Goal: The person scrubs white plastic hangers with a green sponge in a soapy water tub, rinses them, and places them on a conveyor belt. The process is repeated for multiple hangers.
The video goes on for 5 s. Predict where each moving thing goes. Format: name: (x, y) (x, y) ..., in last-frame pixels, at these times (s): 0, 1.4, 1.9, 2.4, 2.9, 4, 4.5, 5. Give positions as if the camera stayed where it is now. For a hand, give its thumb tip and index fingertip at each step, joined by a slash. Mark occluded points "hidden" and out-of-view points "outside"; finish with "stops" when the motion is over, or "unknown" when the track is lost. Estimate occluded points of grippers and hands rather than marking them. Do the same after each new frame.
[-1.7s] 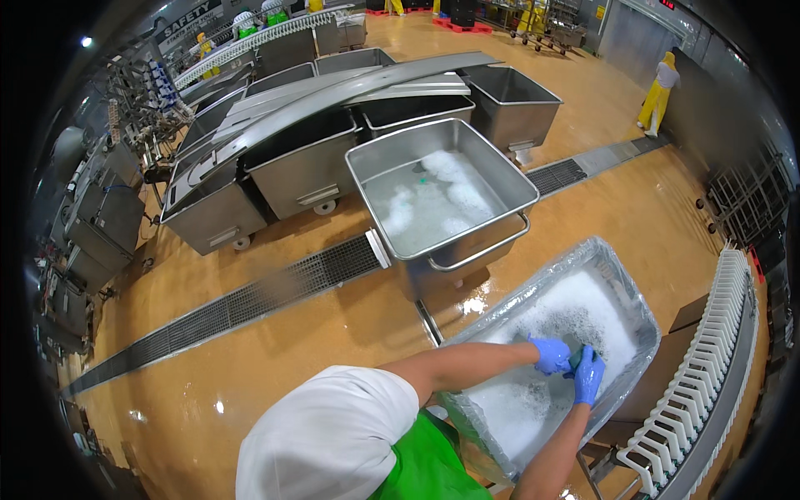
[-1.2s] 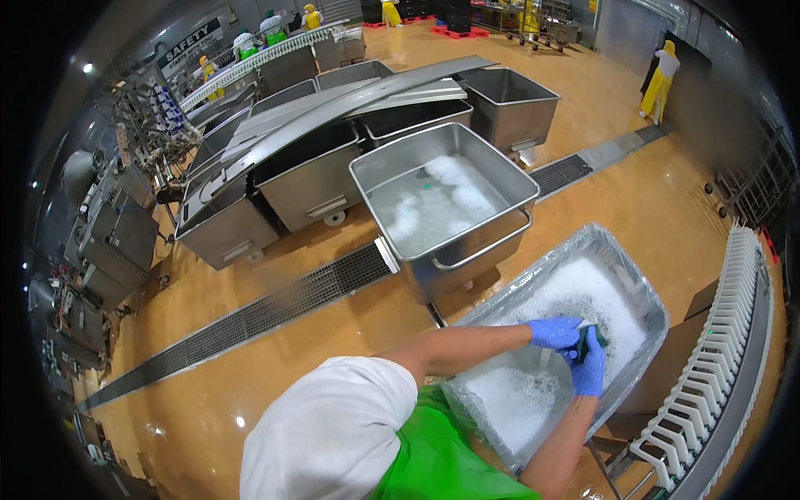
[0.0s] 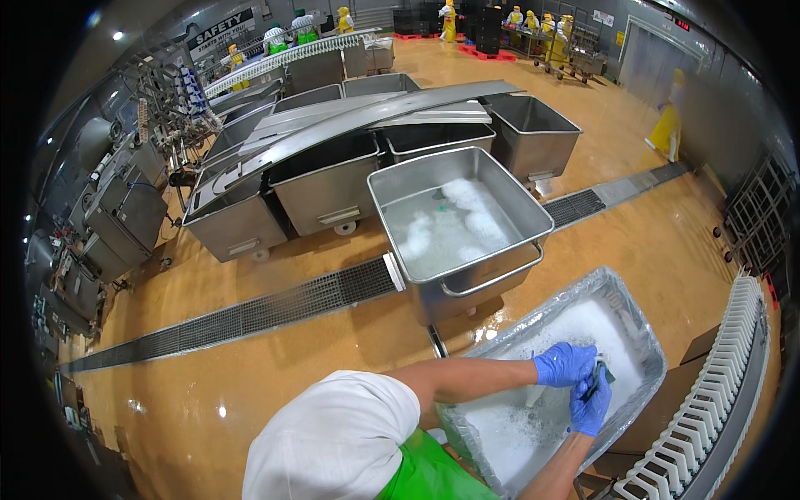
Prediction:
green scouring sponge: (598, 377) (592, 366) (593, 367) (594, 368) (585, 370) (585, 371) (587, 363) (586, 385)
white plastic hanger: (545, 381) (523, 381) (548, 374) (557, 364) (537, 347) (534, 344) (531, 340) (570, 365)
left hand: (586, 375)/(586, 365) (578, 383)/(572, 389) (556, 383)/(557, 382) (576, 370)/(582, 376) (573, 368)/(584, 368) (564, 381)/(561, 376) (562, 380)/(558, 376) (583, 400)/(572, 397)
right hand: (602, 369)/(596, 370) (591, 363)/(590, 360) (587, 383)/(586, 386) (596, 368)/(589, 364) (582, 369)/(583, 365) (586, 367)/(584, 361) (588, 363)/(580, 365) (589, 389)/(591, 387)

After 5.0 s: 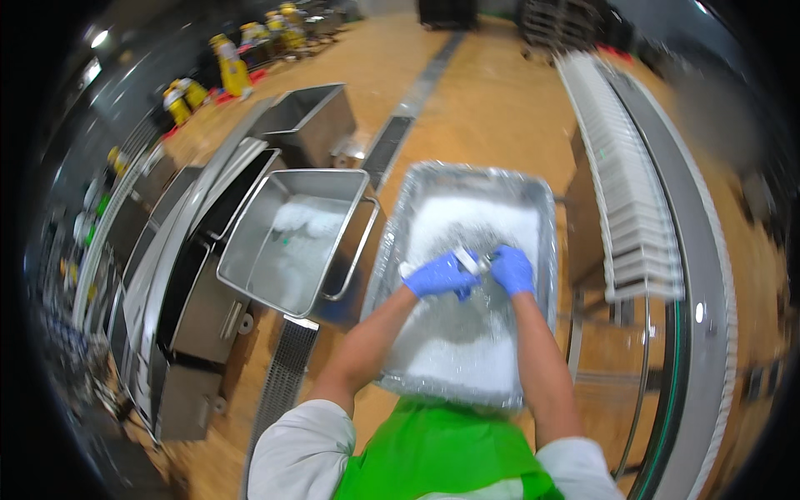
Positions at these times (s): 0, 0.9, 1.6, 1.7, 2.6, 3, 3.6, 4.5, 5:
green scouring sponge: (491, 259) (494, 243) (488, 248) (481, 248) (492, 274) (531, 271) hidden hidden hidden
white plastic hanger: (444, 264) (448, 269) (466, 269) (462, 267) (452, 275) (483, 246) (634, 291) (651, 290) (643, 292)
left hand: (483, 277)/(476, 283) (459, 277)/(458, 277) (478, 273)/(475, 279) (481, 272)/(476, 280) (470, 277)/(471, 279) (496, 259)/(493, 256) (648, 323)/(640, 311) (673, 308)/(689, 300) (659, 311)/(680, 304)
right hand: (496, 259)/(498, 256) (493, 230)/(487, 232) (470, 251)/(471, 257) (469, 249)/(470, 255) (489, 259)/(476, 268) (531, 266)/(517, 265) (476, 300)/(472, 292) (475, 290)/(484, 263) (479, 298)/(482, 278)

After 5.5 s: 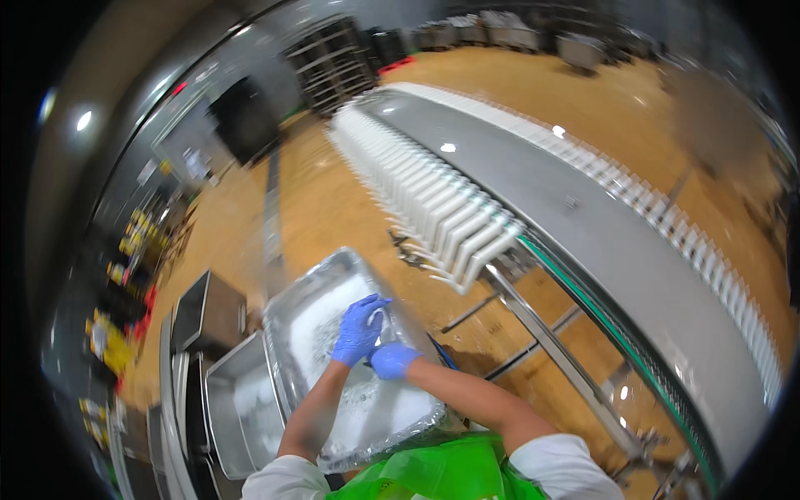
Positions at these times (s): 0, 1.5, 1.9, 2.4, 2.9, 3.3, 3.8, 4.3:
green scouring sponge: hidden hidden hidden hidden (380, 395) (383, 371) (378, 375) (375, 375)
white plastic hanger: hidden hidden hidden (374, 394) (355, 383) (351, 375) (363, 391) (349, 391)
plastic-lined wash tub: (356, 360) (354, 368) (362, 382) (377, 392) stops
left hand: (382, 316)/(387, 303) (381, 422)/(384, 423) (398, 442)/(409, 431) (361, 387)/(369, 382) (348, 373)/(362, 373) (359, 368)/(366, 369) (384, 384)/(382, 379) (384, 381)/(377, 380)
right hand: (372, 367)/(375, 363) (426, 404)/(432, 399) (446, 433)/(451, 426) (414, 386)/(414, 374) (385, 394)/(384, 390) (380, 360)/(383, 355) (369, 361)/(373, 361) (357, 359)/(359, 372)

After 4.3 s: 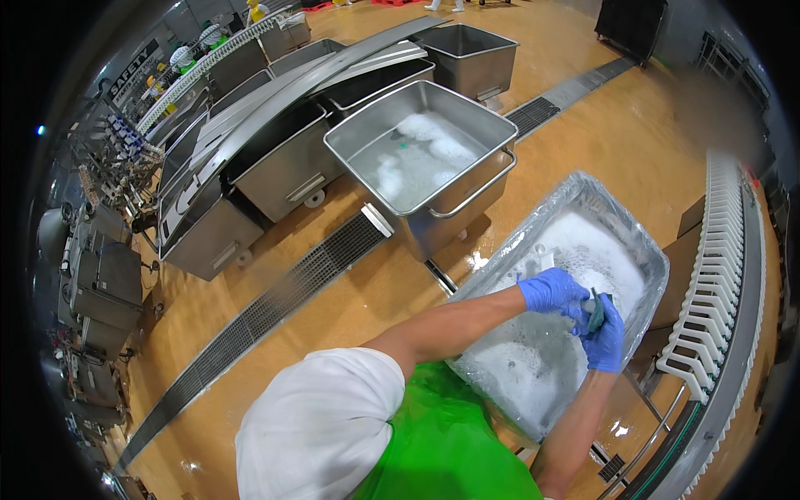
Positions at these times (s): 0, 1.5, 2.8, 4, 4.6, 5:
green scouring sponge: (595, 314) (602, 295) (595, 297) (618, 283) (637, 317) (640, 306)
white plastic hanger: (550, 278) (540, 321) (626, 302) (615, 273) (580, 301) (582, 300)
left hand: (579, 316)/(570, 304) (592, 308)/(580, 324) (597, 333)/(603, 310) (593, 285)/(584, 303) (569, 257)/(553, 267) (573, 274)/(570, 286)
right hand: (608, 293)/(590, 294) (604, 288)/(591, 289) (597, 290)/(595, 285) (608, 281)/(608, 289) (638, 310)/(620, 301) (633, 302)/(626, 307)

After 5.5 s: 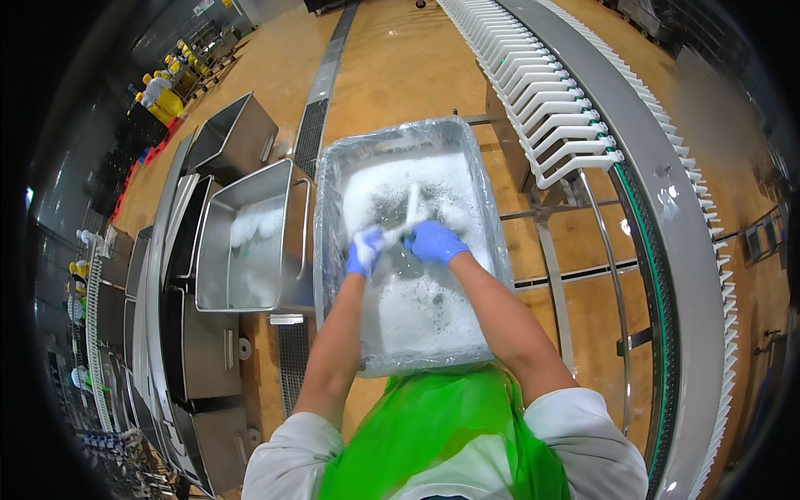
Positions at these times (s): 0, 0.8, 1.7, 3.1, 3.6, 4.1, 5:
green scouring sponge: (409, 240) (463, 171) (432, 248) (441, 209) (441, 207) (439, 223) (432, 208)
white plastic hanger: (402, 229) (429, 226) (373, 257) (408, 259) (418, 266) (417, 254) (403, 261)
left hand: (379, 231)/(385, 236) (394, 211)/(402, 228) (364, 193)/(369, 196) (409, 207)/(423, 219) (422, 215)/(431, 228) (425, 223)/(425, 222) (411, 207)/(414, 237)
right hand: (410, 244)/(415, 233) (456, 164)/(444, 171) (420, 247)/(417, 247) (435, 200)/(425, 201) (427, 209)/(424, 210) (433, 205)/(424, 213) (425, 204)/(421, 197)

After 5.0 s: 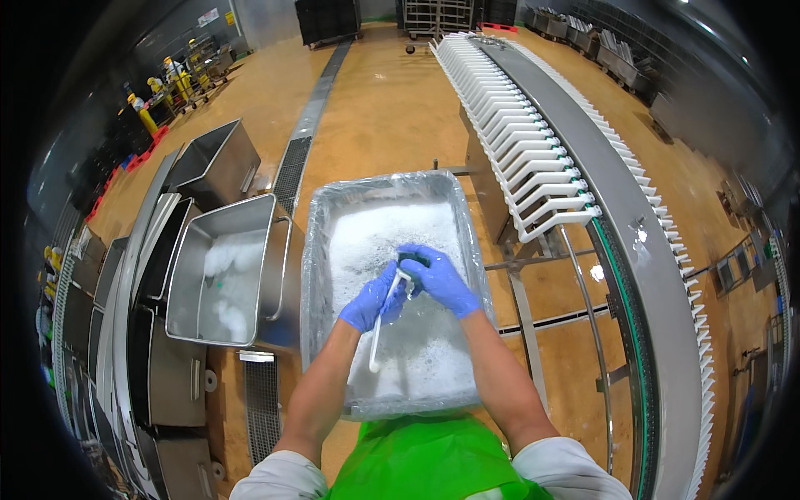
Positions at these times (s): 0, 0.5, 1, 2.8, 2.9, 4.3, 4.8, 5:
green scouring sponge: (411, 261) (411, 259) (422, 257) (400, 272) (402, 267) (419, 259) (421, 246) (406, 263)
white plastic hanger: (382, 312) (389, 321) (388, 314) (386, 316) (387, 314) (391, 317) (383, 316) (373, 334)
left hand: (390, 260)/(393, 289) (400, 268)/(410, 296) (404, 268)/(411, 279) (399, 270)/(399, 275) (402, 269)/(403, 274) (407, 269)/(411, 287) (415, 266)/(422, 293) (411, 286)/(409, 295)
right hand: (405, 257)/(400, 250) (406, 247)/(403, 263) (423, 240)/(421, 254) (402, 272)/(404, 231) (404, 271)/(406, 232) (415, 247)/(404, 260) (410, 246)/(411, 251) (404, 256)/(406, 269)

